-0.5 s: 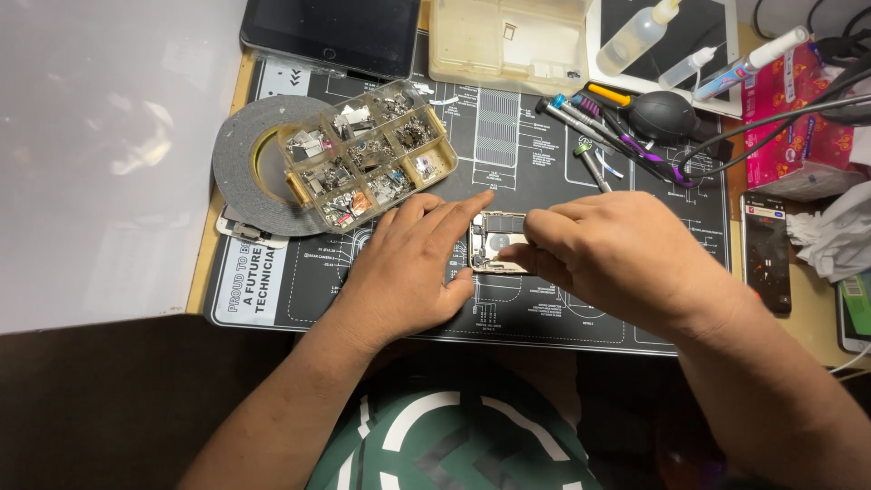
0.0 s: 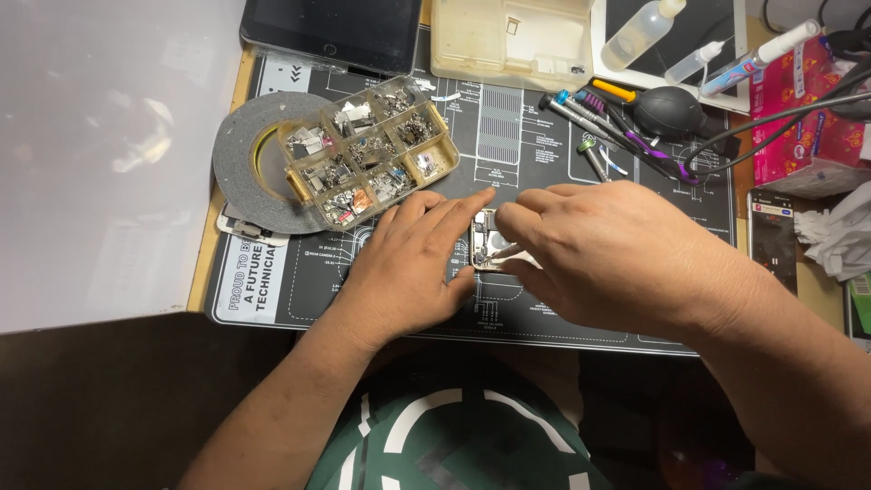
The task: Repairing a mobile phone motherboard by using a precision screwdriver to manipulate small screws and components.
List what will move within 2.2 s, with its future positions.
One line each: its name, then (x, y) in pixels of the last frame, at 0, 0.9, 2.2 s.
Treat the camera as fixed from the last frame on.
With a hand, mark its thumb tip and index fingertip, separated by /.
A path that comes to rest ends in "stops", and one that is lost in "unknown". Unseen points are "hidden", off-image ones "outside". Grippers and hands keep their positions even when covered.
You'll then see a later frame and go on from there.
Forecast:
thin metal tweezers: (514, 249) (508, 249) (593, 198)
left hand: (471, 273)/(489, 192) (473, 273)/(489, 192) (465, 215)/(456, 215)
right hand: (514, 272)/(538, 248) (509, 252)/(549, 249) (585, 208)/(583, 196)

